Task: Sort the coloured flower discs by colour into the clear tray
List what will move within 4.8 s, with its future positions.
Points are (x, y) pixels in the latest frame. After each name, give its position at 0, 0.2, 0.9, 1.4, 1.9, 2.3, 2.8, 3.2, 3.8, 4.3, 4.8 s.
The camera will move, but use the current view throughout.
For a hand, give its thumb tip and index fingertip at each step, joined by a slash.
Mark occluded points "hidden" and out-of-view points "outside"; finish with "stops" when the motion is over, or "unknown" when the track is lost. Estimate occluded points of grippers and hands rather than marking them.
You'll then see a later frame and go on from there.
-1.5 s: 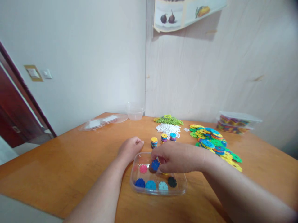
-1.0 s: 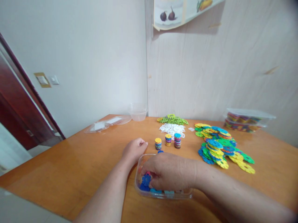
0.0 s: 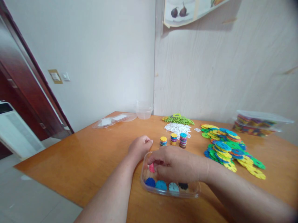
yellow flower disc: (174, 135) (174, 135) (174, 135) (174, 135) (174, 165) (173, 168) (173, 171) (175, 172) (175, 168) stops
right hand: (161, 169)/(151, 171) (164, 157)/(155, 157) (174, 135)/(175, 132) (174, 135)/(176, 133) (181, 168)/(170, 163) (182, 166)/(171, 162) (179, 172)/(166, 174) (183, 169)/(175, 174) (172, 142)/(169, 142) (162, 139)/(166, 136) (166, 139)/(167, 137)

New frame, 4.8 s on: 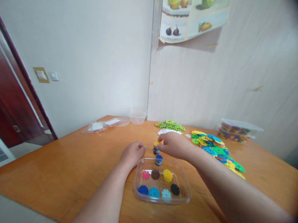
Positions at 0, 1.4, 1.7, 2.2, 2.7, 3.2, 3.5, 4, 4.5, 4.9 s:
yellow flower disc: (157, 144) (163, 181) (163, 180) (168, 172) (170, 172) (170, 172) (170, 172) (170, 172) (169, 173) (168, 174)
left hand: (145, 147)/(144, 151) (146, 147)/(143, 151) (146, 147)/(143, 150) (146, 147)/(143, 151) (146, 146)/(143, 151) (143, 136)/(141, 136) (162, 157)/(164, 156) (167, 175)/(174, 172) (165, 175)/(169, 172) (163, 174)/(167, 172)
right hand: (160, 146)/(160, 143) (173, 182)/(168, 175) (169, 184)/(158, 179) (176, 172)/(172, 170) (176, 158)/(174, 161) (185, 160)/(180, 161) (180, 162)/(177, 168) (189, 153)/(179, 157) (183, 154)/(177, 158) (182, 154)/(177, 159)

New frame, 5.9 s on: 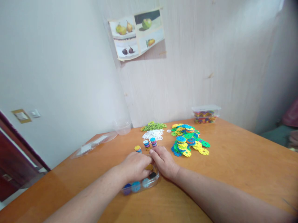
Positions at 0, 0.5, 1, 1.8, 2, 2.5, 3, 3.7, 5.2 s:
left hand: (150, 171)/(150, 168) (145, 170)/(146, 166) (145, 170)/(147, 171) (139, 173)/(141, 178) (140, 172)/(141, 177) (144, 172)/(147, 176) (146, 171)/(147, 177) (125, 142)/(125, 146) (126, 146)/(126, 153)
right hand: (152, 151)/(151, 157) (151, 152)/(151, 156) (152, 152)/(152, 157) (152, 152)/(151, 156) (151, 152)/(151, 156) (151, 152)/(151, 156) (151, 152)/(151, 156) (151, 152)/(151, 156) (139, 150)/(137, 146)

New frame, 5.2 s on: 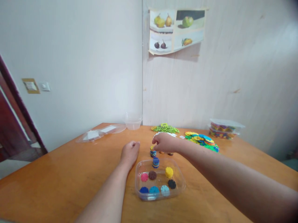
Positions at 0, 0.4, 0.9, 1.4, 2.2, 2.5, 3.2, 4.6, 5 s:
yellow flower disc: (153, 147) (152, 147) (154, 144) (168, 168) (169, 171) stops
brown flower disc: hidden hidden (153, 149) (153, 149) (153, 149) (153, 149) (152, 145) (153, 174) (153, 174)
right hand: (156, 150)/(153, 146) (154, 152)/(154, 150) (154, 150)/(155, 145) (174, 171)/(164, 168) (169, 160)/(165, 161) (154, 149)/(155, 147) (155, 149)/(152, 146) (159, 150)/(155, 145) (155, 153)/(152, 145)

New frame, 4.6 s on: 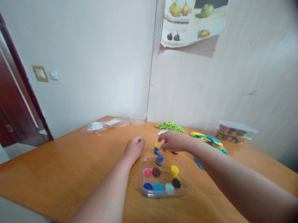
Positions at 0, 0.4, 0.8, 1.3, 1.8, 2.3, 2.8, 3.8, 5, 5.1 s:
yellow flower disc: (157, 145) (157, 145) (157, 145) (158, 144) (169, 162) (175, 168) (174, 168) (173, 170) stops
bright pink flower disc: hidden hidden hidden hidden (158, 145) (158, 145) (158, 145) (158, 145) (153, 163) (151, 167)
right hand: (164, 147)/(159, 142) (160, 149)/(156, 142) (160, 147)/(157, 142) (160, 148)/(157, 142) (176, 165)/(165, 162) (181, 170)/(174, 168) (177, 166)/(170, 166) (161, 148)/(160, 144) (158, 167)/(156, 161) (157, 173)/(156, 167)

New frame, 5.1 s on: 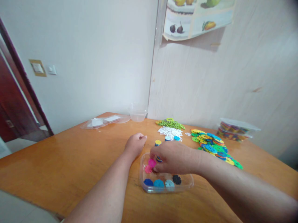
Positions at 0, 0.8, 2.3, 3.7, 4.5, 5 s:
bright pink flower disc: (152, 164) (148, 168) stops
yellow flower disc: (158, 142) (158, 142) (158, 142) (174, 164) stops
right hand: (157, 169)/(157, 163) (156, 170)/(155, 171) (163, 142)/(159, 138) (181, 165)/(171, 161) (169, 146)/(166, 144) (161, 145)/(158, 141)

